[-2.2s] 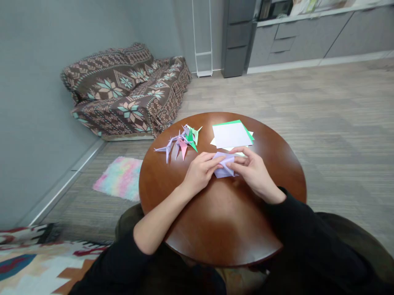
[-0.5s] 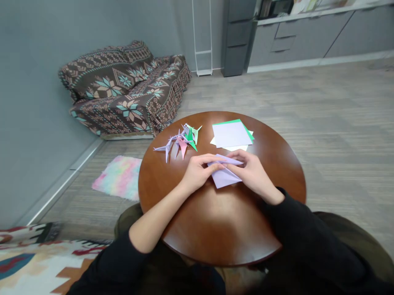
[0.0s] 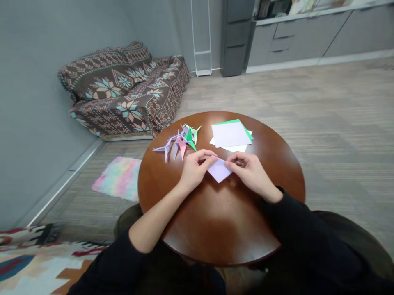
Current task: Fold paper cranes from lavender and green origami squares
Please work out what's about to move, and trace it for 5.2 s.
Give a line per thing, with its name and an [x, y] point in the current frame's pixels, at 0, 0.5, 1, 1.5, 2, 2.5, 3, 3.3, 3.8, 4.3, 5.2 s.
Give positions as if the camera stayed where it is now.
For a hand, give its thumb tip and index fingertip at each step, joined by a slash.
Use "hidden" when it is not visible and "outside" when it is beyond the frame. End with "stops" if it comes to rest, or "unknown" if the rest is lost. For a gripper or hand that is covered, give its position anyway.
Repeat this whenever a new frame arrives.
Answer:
partly folded lavender origami paper: [219, 170] [217, 163] [216, 158] [223, 152] [220, 151] [220, 150] [221, 152] [222, 154] [222, 156] [222, 159] [224, 163]
left hand: [219, 159]/[218, 158] [213, 154]/[211, 155] [212, 154]/[210, 150] [218, 159]/[219, 149] [219, 159]/[215, 146] [217, 159]/[215, 147] [218, 160]/[217, 147] [219, 163]/[219, 150] [223, 167]/[222, 151] [220, 164]/[223, 153] [220, 164]/[224, 158]
right hand: [224, 164]/[227, 167] [230, 156]/[231, 159] [229, 159]/[232, 157] [235, 155]/[236, 153] [229, 158]/[232, 156] [226, 160]/[231, 157] [225, 161]/[226, 163] [226, 158]/[226, 166] [226, 156]/[228, 161] [231, 157]/[229, 159] [222, 166]/[222, 163]

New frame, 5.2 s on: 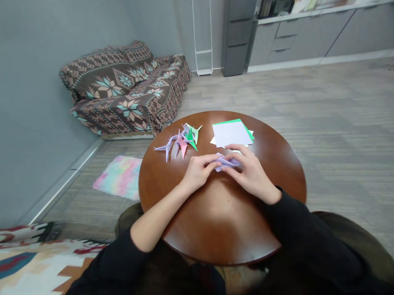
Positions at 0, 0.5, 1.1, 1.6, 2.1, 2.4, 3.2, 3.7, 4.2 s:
partly folded lavender origami paper: [225, 162] [223, 161] [219, 165] [217, 165] [227, 169] [225, 165] [223, 155] [220, 163] [225, 161]
left hand: [221, 163]/[225, 157] [226, 167]/[224, 152] [220, 158]/[224, 156] [219, 158]/[219, 152] [228, 170]/[225, 167] [225, 165]/[221, 164] [224, 162]/[222, 160] [222, 163]/[220, 159] [226, 165]/[218, 160]
right hand: [223, 166]/[223, 163] [225, 165]/[222, 159] [218, 176]/[217, 164] [223, 164]/[225, 164] [226, 161]/[232, 156] [242, 146]/[246, 148] [228, 160]/[232, 160] [231, 164]/[226, 167] [225, 162]/[228, 158]

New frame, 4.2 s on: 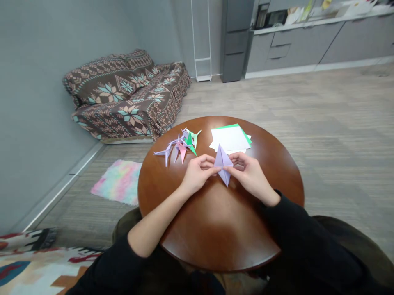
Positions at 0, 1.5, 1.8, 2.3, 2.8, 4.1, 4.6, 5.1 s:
partly folded lavender origami paper: [223, 166] [214, 172] [217, 168] [221, 171] [221, 167] [223, 166] [223, 159] [218, 165]
left hand: [224, 170]/[217, 165] [216, 164]/[216, 161] [215, 164]/[222, 158] [222, 168]/[224, 164] [223, 170]/[222, 165] [224, 168]/[217, 174] [201, 148]/[218, 159] [218, 165]/[220, 157]
right hand: [223, 167]/[226, 163] [221, 174]/[219, 173] [225, 167]/[223, 168] [226, 164]/[227, 170] [223, 166]/[222, 165] [222, 168]/[229, 176] [234, 161]/[232, 165] [233, 162]/[223, 162]

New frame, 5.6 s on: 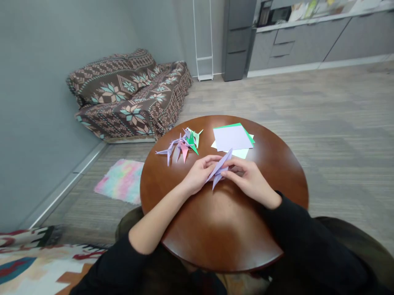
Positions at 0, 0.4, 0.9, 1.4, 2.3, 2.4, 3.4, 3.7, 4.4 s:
partly folded lavender origami paper: [220, 169] [222, 166] [222, 168] [227, 155] [222, 156] [222, 157] [225, 170] [225, 187] [226, 191]
left hand: [224, 164]/[223, 160] [221, 160]/[220, 164] [222, 167]/[221, 160] [216, 156]/[208, 141] [220, 160]/[213, 138] [219, 159]/[213, 139] [222, 168]/[226, 166] [219, 182]/[222, 182] [216, 200]/[216, 195]
right hand: [221, 173]/[220, 171] [223, 168]/[223, 168] [228, 168]/[231, 168] [233, 160]/[238, 163] [235, 161]/[234, 163] [235, 162]/[232, 165] [231, 171]/[230, 171] [234, 187]/[230, 184] [231, 208]/[246, 172]

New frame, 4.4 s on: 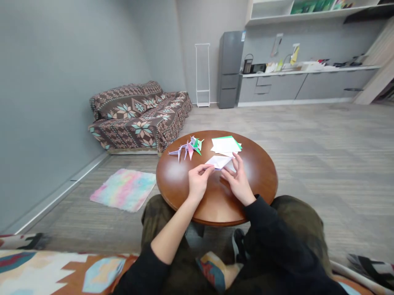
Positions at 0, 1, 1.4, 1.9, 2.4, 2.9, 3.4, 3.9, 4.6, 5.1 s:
partly folded lavender origami paper: [220, 163] [219, 168] [224, 166] [224, 166] [222, 165] [223, 175] stops
left hand: [214, 167]/[214, 167] [214, 171]/[214, 172] [217, 171]/[214, 170] [218, 169]/[215, 170] [214, 166]/[203, 163] [219, 172]/[215, 167] [219, 171]/[216, 173] [214, 168]/[210, 171] [216, 170]/[215, 173] [206, 164]/[207, 166]
right hand: [223, 170]/[232, 153] [220, 174]/[220, 173] [223, 171]/[225, 172] [224, 168]/[227, 171] [223, 168]/[237, 159] [222, 174]/[222, 180] [220, 180]/[224, 185] [222, 180]/[222, 185] [220, 178]/[220, 184] [220, 177]/[224, 185]

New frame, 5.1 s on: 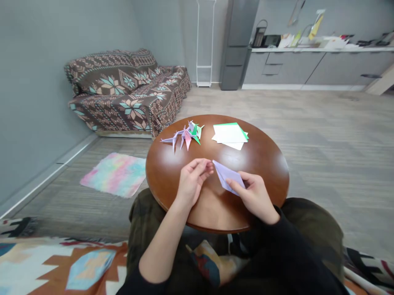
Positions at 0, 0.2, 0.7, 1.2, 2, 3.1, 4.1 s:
partly folded lavender origami paper: [228, 178] [228, 178] [225, 178] [224, 174] [225, 179] [220, 179] [214, 174]
left hand: [209, 163]/[210, 164] [227, 176]/[226, 176] [227, 173]/[222, 173] [217, 166]/[218, 164] [227, 174]/[218, 170] [218, 170]/[214, 169] [220, 168]/[217, 168]
right hand: [227, 180]/[230, 189] [225, 180]/[226, 188] [232, 173]/[234, 178] [233, 172]/[237, 171] [228, 180]/[227, 176] [221, 176]/[223, 180] [222, 174]/[224, 179]

